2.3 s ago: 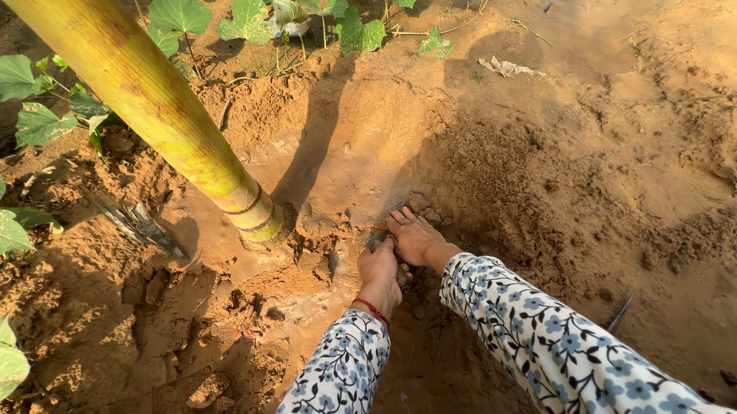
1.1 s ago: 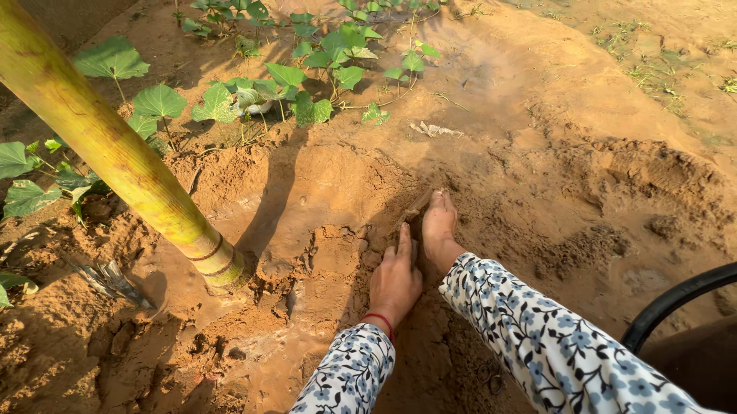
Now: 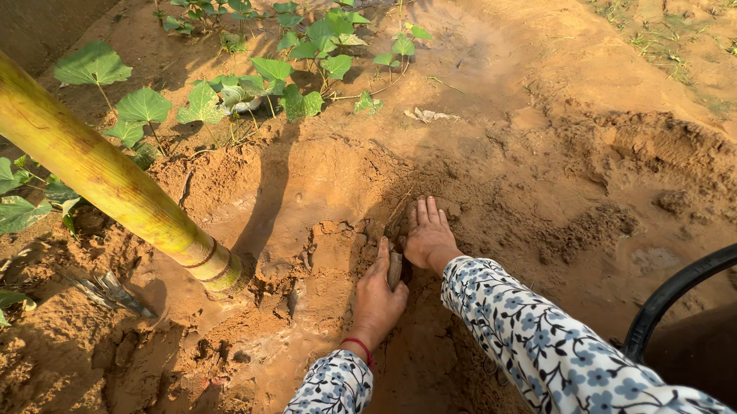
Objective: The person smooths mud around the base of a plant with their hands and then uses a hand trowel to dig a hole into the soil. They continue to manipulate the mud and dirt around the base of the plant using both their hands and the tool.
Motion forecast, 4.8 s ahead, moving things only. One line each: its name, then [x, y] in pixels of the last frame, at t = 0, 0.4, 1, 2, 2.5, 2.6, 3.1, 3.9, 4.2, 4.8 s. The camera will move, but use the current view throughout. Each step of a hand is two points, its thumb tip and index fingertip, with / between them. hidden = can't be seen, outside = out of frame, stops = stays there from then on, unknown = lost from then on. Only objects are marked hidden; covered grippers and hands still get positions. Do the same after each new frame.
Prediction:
hand trowel with wooden handle: [396, 247] [383, 246] [374, 243] [372, 246] [369, 259] [367, 257] [345, 240] [342, 203] [341, 159] hidden
left hand: [401, 286]/[381, 237] [393, 287]/[364, 243] [386, 287]/[355, 246] [388, 289]/[356, 254] [388, 298]/[351, 264] [388, 299]/[354, 269] [374, 286]/[347, 270] [376, 239]/[338, 224] [398, 229]/[333, 198] unknown
right hand: [412, 238]/[415, 208] [404, 235]/[425, 201] [390, 243]/[400, 202] [404, 263]/[403, 230] [392, 251]/[399, 235] [387, 242]/[393, 244] [338, 253]/[332, 269] [337, 221]/[339, 243] [330, 183]/[331, 217] unknown

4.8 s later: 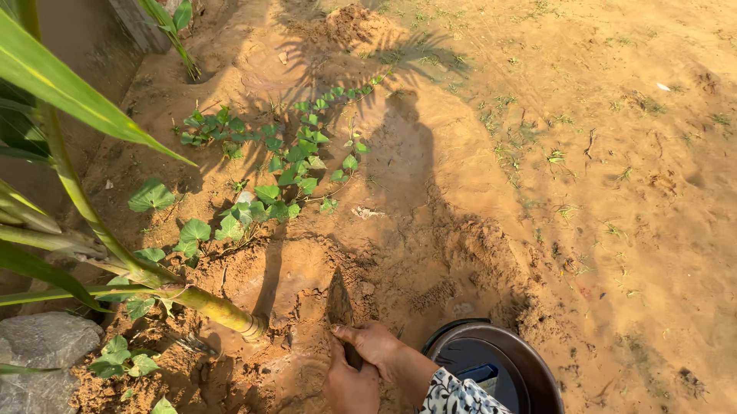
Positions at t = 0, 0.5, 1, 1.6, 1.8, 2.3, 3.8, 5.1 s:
hand trowel with wooden handle: [341, 313] [379, 330] [402, 325] [537, 216] [578, 201] [597, 176] [573, 108] [646, 76]
left hand: [370, 352]/[330, 330] [411, 391]/[368, 349] [450, 402]/[391, 345] [604, 273]/[550, 258] [650, 248]/[599, 241] [663, 205]/[618, 206] [617, 123]/[587, 128] [691, 91]/[665, 85]
right hand: [335, 328]/[334, 342] [369, 336]/[362, 358] [391, 335]/[386, 365] [533, 233]/[528, 256] [573, 219]/[571, 247] [594, 190]/[584, 210] [565, 117]/[562, 136] [624, 92]/[620, 109]

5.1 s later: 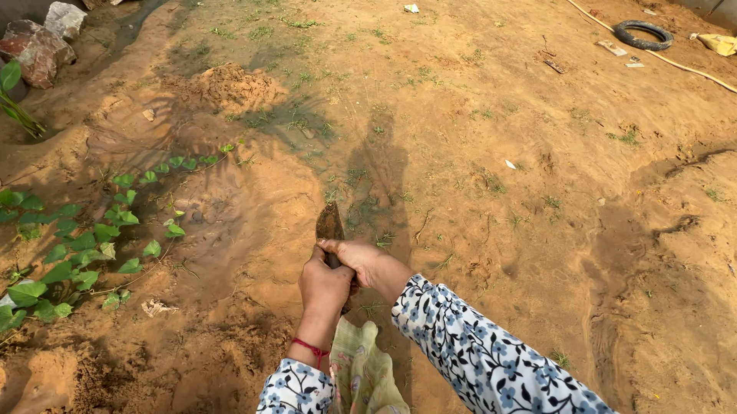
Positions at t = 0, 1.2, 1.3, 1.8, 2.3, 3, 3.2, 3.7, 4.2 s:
hand trowel with wooden handle: [330, 230] [218, 127] [206, 124] [156, 124] [98, 147] [61, 170] [61, 192] [81, 257] [97, 292]
left hand: [349, 265]/[335, 249] [244, 132]/[234, 139] [232, 125]/[224, 134] [190, 119]/[173, 129] [130, 140]/[120, 151] [86, 151]/[81, 164] [88, 177]/[85, 189] [101, 246]/[96, 256] [115, 282]/[112, 286]
right hand: [319, 241]/[320, 258] [218, 139]/[229, 149] [206, 136]/[219, 145] [162, 134]/[176, 142] [105, 159]/[118, 168] [72, 178]/[90, 186] [70, 199]/[87, 206] [84, 264]/[93, 267] [102, 298]/[108, 299]

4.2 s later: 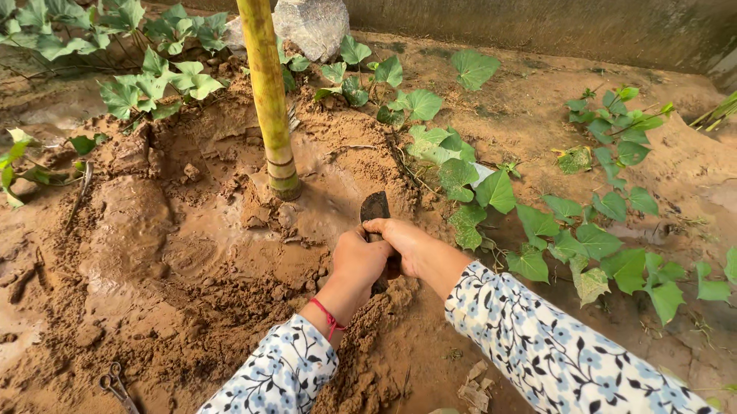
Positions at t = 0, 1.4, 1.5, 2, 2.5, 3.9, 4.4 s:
hand trowel with wooden handle: [375, 214] [296, 208] [294, 205] [286, 206] [298, 243] [316, 226] [320, 218]
left hand: [392, 243]/[385, 237] [313, 224]/[312, 225] [308, 222]/[309, 225] [292, 213]/[291, 212] [304, 239]/[306, 246] [326, 232]/[327, 236] [331, 216]/[327, 220]
right hand: [366, 222]/[361, 233] [291, 214]/[293, 227] [288, 212]/[286, 225] [282, 198]/[283, 210] [291, 241]/[299, 248] [324, 214]/[324, 195] [325, 209]/[323, 189]

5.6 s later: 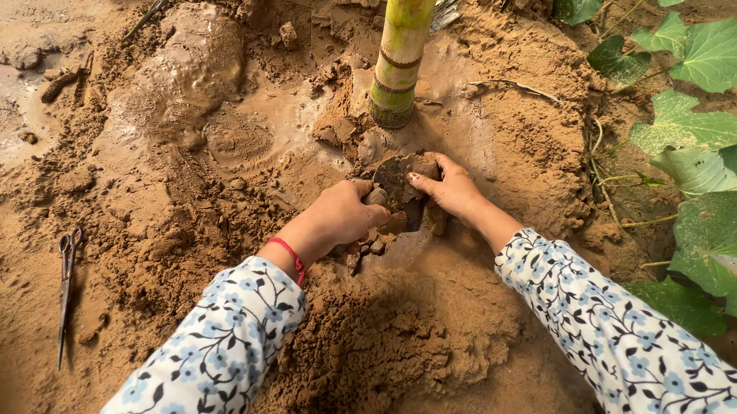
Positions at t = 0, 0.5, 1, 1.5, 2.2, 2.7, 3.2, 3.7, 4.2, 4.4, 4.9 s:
hand trowel with wooden handle: [389, 191] [397, 230] [375, 200] [381, 171] [386, 184] [395, 216] [413, 244] [444, 299] [424, 308] [406, 289] [378, 248]
left hand: [387, 214]/[378, 211] [385, 249]/[398, 225] [384, 227]/[379, 212] [375, 185]/[380, 174] [394, 208]/[383, 195] [399, 241]/[391, 227] [401, 254]/[392, 249] [426, 279]/[419, 268] [417, 296]/[419, 280] [405, 280]/[405, 261] [381, 243]/[371, 230]
right hand: [411, 181]/[425, 158] [404, 255]/[397, 242] [400, 228]/[397, 213] [403, 181]/[399, 172] [408, 204]/[406, 203] [416, 238]/[411, 233] [439, 258]/[424, 240] [462, 280]/[434, 259] [447, 290]/[421, 252] [443, 278]/[432, 232] [426, 287]/[425, 246]

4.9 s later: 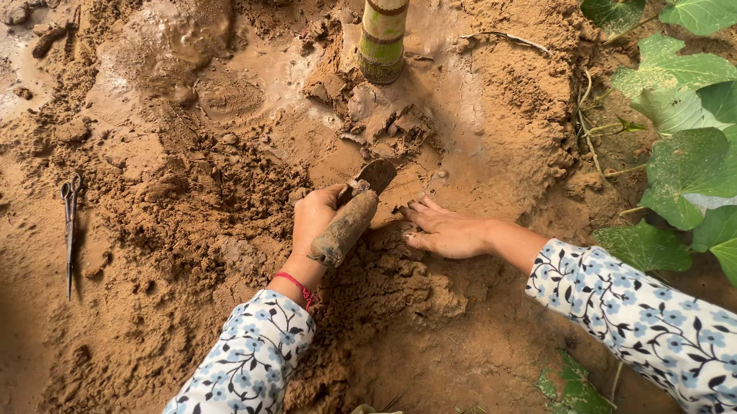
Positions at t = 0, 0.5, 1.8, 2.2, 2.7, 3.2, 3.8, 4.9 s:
hand trowel with wooden handle: [357, 204] [374, 213] [324, 157] [330, 125] [355, 110] [347, 132] [330, 173] [299, 221]
left hand: [358, 198]/[350, 187] [364, 214]/[358, 199] [325, 150]/[321, 136] [329, 115]/[335, 98] [358, 99]/[367, 82] [349, 136]/[353, 126] [326, 184]/[330, 174] [302, 214]/[310, 200]
right hand: [404, 241]/[407, 205] [391, 225]/[383, 220] [373, 202]/[377, 185] [373, 135]/[377, 91] [385, 92]/[384, 79] [379, 139]/[376, 126] [364, 181]/[358, 176] [329, 209]/[350, 178]

